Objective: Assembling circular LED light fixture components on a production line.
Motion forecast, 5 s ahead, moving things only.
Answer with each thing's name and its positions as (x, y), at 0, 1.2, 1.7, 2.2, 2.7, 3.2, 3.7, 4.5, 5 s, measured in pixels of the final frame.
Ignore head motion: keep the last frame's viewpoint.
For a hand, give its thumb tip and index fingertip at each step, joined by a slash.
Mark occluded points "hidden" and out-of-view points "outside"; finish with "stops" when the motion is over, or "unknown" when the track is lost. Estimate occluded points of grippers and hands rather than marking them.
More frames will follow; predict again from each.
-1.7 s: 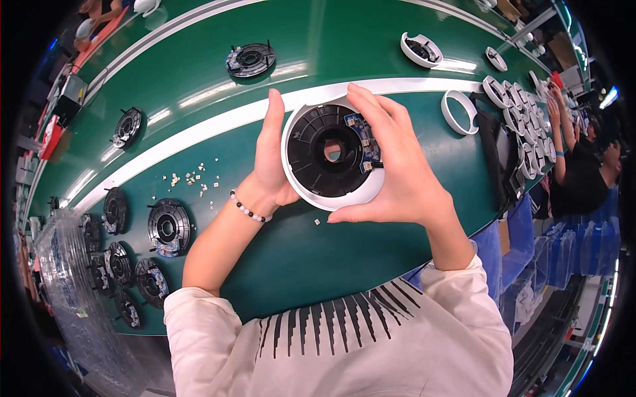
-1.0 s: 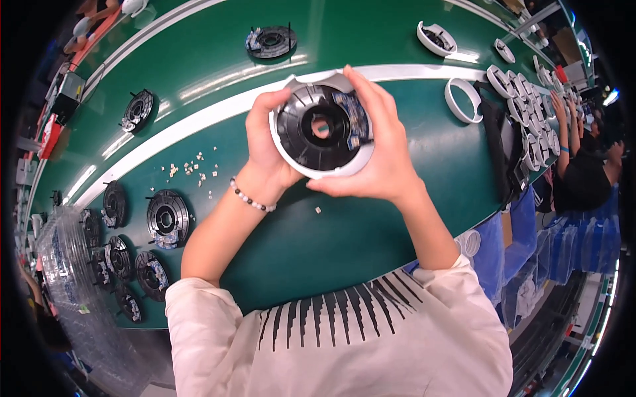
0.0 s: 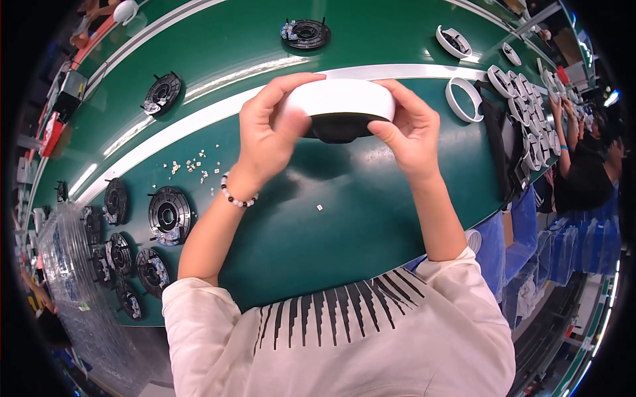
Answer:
white plastic housing ring: (338, 101) (307, 23) stops
black disc with circuit board: (340, 127) (307, 25) stops
white plastic housing ring: (464, 100) (458, 86) (384, 156) (363, 173) (360, 122) (392, 122) (387, 122) (339, 139) (334, 140)
black disc with circuit board: (305, 34) (341, 31) (347, 74) (300, 91) (314, 118) (308, 102) (321, 104) (325, 139) (329, 140)
left hand: (306, 98)/(314, 75) (332, 19)/(325, 6) (340, 64)/(334, 52) (264, 76)/(281, 68) (283, 93)/(302, 78) (280, 120)/(290, 77) (300, 127)/(308, 85) (289, 104)/(337, 104) (289, 104)/(336, 102)
right hand: (360, 128)/(369, 83) (452, 115)/(455, 110) (400, 152)/(421, 154) (356, 213)/(370, 140) (360, 144)/(384, 100) (438, 152)/(388, 99) (397, 163)/(403, 95) (339, 202)/(373, 91) (335, 197)/(361, 82)

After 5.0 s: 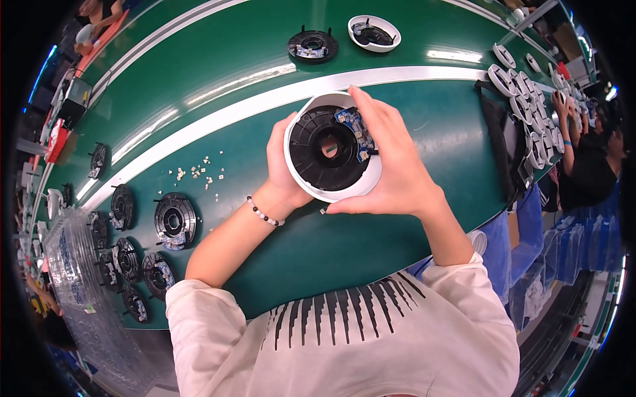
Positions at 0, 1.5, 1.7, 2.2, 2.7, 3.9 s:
white plastic housing ring: (334, 147) (321, 121) (327, 119) (333, 125) (290, 43) (330, 36)
black disc with circuit board: (330, 147) (320, 139) (325, 139) (334, 149) hidden (329, 38)
black disc with circuit board: (97, 160) (97, 160) (97, 160) (97, 160) (97, 160) (210, 125)
left hand: (290, 112)/(336, 109) (270, 92)/(324, 103) (274, 96)/(313, 100) (329, 142)/(314, 101) (311, 48)/(309, 30) (216, 156)/(213, 130)
right hand: (337, 202)/(358, 89) (342, 145)/(350, 116) (347, 145)/(360, 110) (358, 150)/(373, 109) (391, 129)/(408, 100) (431, 149)/(432, 133)

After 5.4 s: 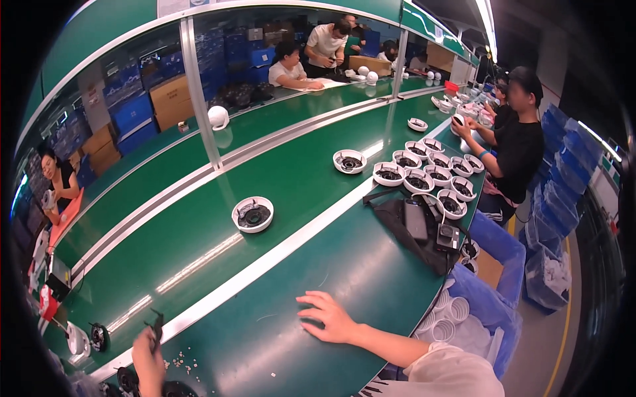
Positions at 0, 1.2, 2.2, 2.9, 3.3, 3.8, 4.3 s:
black disc with circuit board: (156, 332) (150, 382) stops
left hand: (157, 349)/(152, 336) (108, 360)/(88, 340) outside outside outside unknown
right hand: (305, 324)/(303, 314) outside/(328, 390) outside (357, 386)/(349, 381) (458, 339)/(463, 331) (405, 372)/(405, 369) (412, 360)/(418, 359)

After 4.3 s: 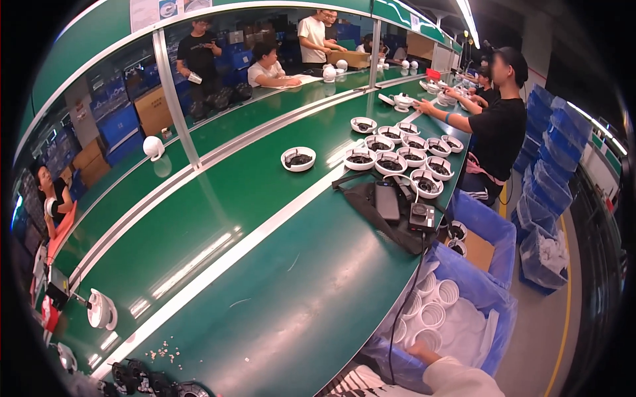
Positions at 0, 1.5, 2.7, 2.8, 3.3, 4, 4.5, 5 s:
stack of white rings: (426, 342) (332, 201) stops
stack of white rings: (432, 315) (432, 315) (431, 329) (432, 329) (481, 267) (369, 229) (362, 216) (356, 222)
left hand: outside outside outside/(309, 389) outside/(311, 389) outside/(311, 390) outside/(307, 394) outside/(307, 392) outside/(298, 392)
right hand: (404, 352)/(411, 350) (344, 200)/(372, 201) (414, 341)/(420, 337) (415, 343)/(423, 338) (478, 271)/(484, 262) (388, 238)/(386, 232) (394, 224)/(395, 224) (435, 333)/(448, 318)

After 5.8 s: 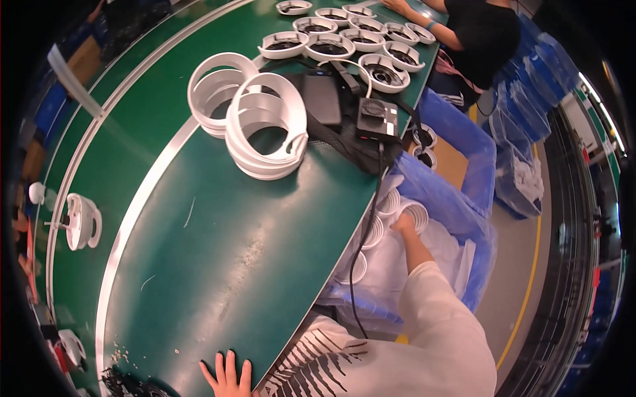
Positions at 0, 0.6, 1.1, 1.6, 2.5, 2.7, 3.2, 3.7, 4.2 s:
stack of white rings: (411, 218) (436, 214) (391, 152) (351, 163) (325, 202) stops
stack of white rings: (354, 267) (354, 267) (354, 267) (354, 267) (354, 267) (354, 267) (364, 271) (374, 274) (218, 281)
left hand: (255, 388)/(246, 361) (263, 372)/(259, 340) (257, 371)/(251, 339) (255, 369)/(247, 338) (245, 378)/(234, 351) (243, 381)/(234, 354) (254, 388)/(243, 362) stops
right hand: (390, 226)/(397, 220) (424, 212)/(435, 201) (433, 166)/(422, 155) (371, 169)/(391, 158) (361, 276)/(364, 267) (344, 275)/(347, 268) (356, 274)/(356, 267) (382, 286)/(386, 259) (278, 252)/(257, 210)

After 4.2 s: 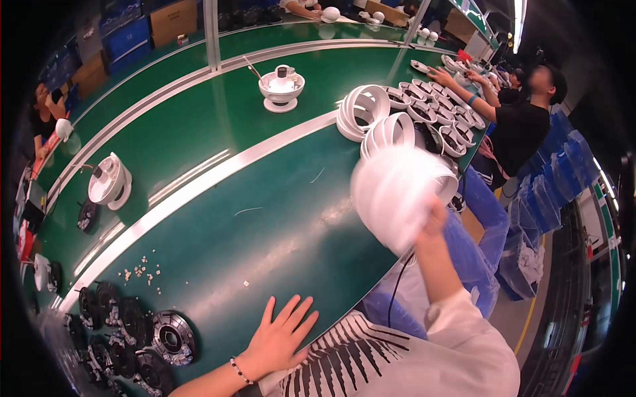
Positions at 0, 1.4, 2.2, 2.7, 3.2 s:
stack of white rings: (399, 196) (334, 138) stops
stack of white rings: (415, 252) (415, 252) (412, 268) (450, 273) (393, 216)
right hand: (415, 202)/(404, 180) (396, 279)/(401, 267) (395, 258)/(399, 242) (459, 275)/(463, 260) (422, 208)/(406, 205)

